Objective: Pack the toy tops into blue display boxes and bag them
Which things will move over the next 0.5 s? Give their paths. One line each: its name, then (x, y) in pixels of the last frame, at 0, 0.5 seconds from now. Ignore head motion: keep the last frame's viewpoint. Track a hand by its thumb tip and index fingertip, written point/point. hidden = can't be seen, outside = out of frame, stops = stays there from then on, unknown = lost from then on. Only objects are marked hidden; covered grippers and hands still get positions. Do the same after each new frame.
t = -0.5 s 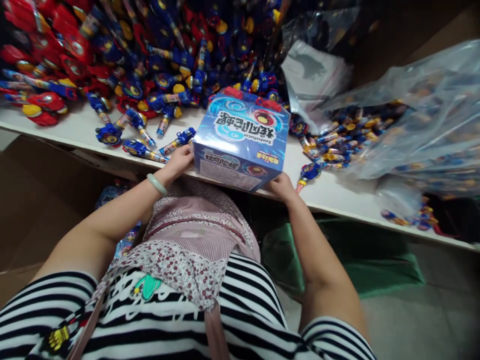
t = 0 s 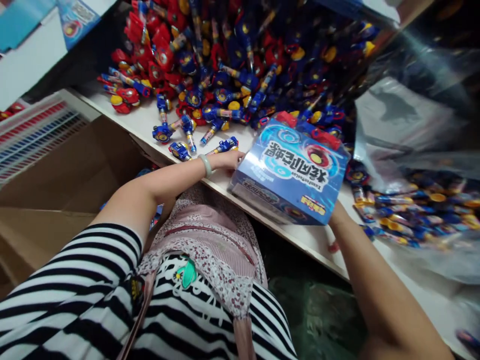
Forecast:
right hand: (298, 198)/(301, 191) (351, 223)/(343, 221)

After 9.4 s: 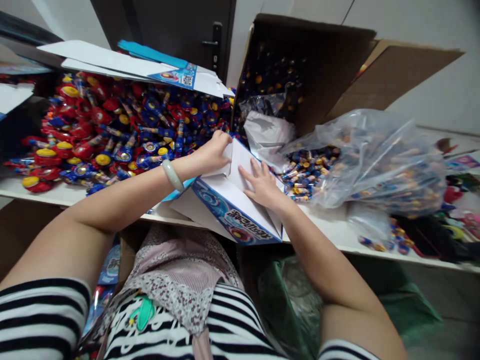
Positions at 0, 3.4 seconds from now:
blue display box with white lid: (233, 205) (215, 179)
light blue cardboard insert: (179, 190) (219, 189)
left hand: (227, 157)/(232, 141) (197, 185)/(202, 178)
right hand: (246, 188)/(242, 166) (221, 165)/(223, 162)

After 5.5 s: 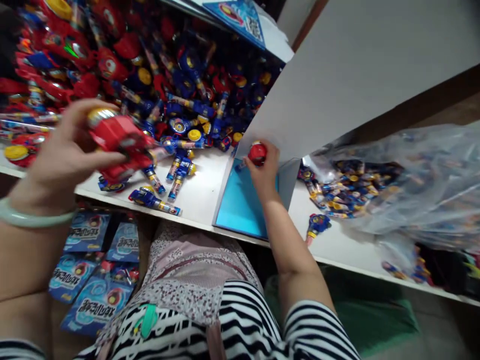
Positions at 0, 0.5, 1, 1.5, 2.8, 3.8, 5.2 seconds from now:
red toy top: (113, 130) (214, 174) (273, 168) (256, 172) (249, 175) stops
red toy top: (129, 160) (201, 195) (207, 190) (208, 186) (263, 191) (244, 194) (244, 194)
blue toy top: hidden hidden hidden hidden hidden (231, 156) (279, 167)
left hand: (137, 158)/(118, 108) (219, 186)/(222, 164) (229, 172)/(228, 157) (224, 167)/(220, 167) (228, 139)/(226, 146) (218, 160)/(230, 137) (249, 156)/(261, 164)
right hand: (246, 157)/(261, 140) (244, 164)/(253, 146) (266, 176)/(275, 151) (259, 183)/(259, 166) (245, 203)/(266, 176) (214, 167)/(218, 117) (285, 175)/(310, 131)

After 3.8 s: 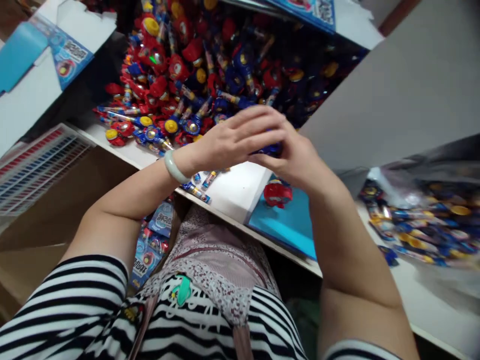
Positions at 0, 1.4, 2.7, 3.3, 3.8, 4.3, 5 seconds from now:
red toy top: (277, 193) (277, 193) (277, 193) (277, 193) (289, 202) (283, 199) (283, 199)
blue toy top: (269, 149) (323, 172) stops
blue toy top: hidden (325, 140) hidden (354, 186) stops
blue toy top: hidden (295, 142) (359, 177) (410, 208) (335, 190) (319, 191) (319, 191)
left hand: (254, 155)/(271, 132) (289, 153)/(303, 164) (358, 192)/(324, 186) (286, 197)/(288, 178) (286, 204)/(293, 193) (236, 142)/(242, 131) (230, 164)/(226, 149)
right hand: (249, 160)/(261, 111) (333, 181)/(380, 131) (332, 202)/(376, 144) (372, 209)/(421, 188) (320, 198)/(329, 179) (317, 202)/(333, 177) (387, 219)/(466, 207)

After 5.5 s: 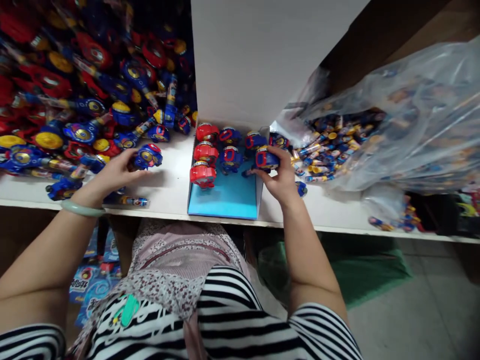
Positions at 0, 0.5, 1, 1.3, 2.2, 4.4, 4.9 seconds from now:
blue toy top: (266, 159) (255, 158) stops
blue toy top: (175, 171) (229, 184) (242, 177) (242, 177) (230, 179) stops
red toy top: hidden hidden hidden hidden hidden (279, 171) (266, 181)
right hand: (251, 170)/(263, 148) (219, 198)/(247, 152) (232, 186)/(234, 161) (231, 185)/(235, 157) (169, 203)/(153, 164) (262, 177)/(288, 159) (251, 184)/(273, 165)

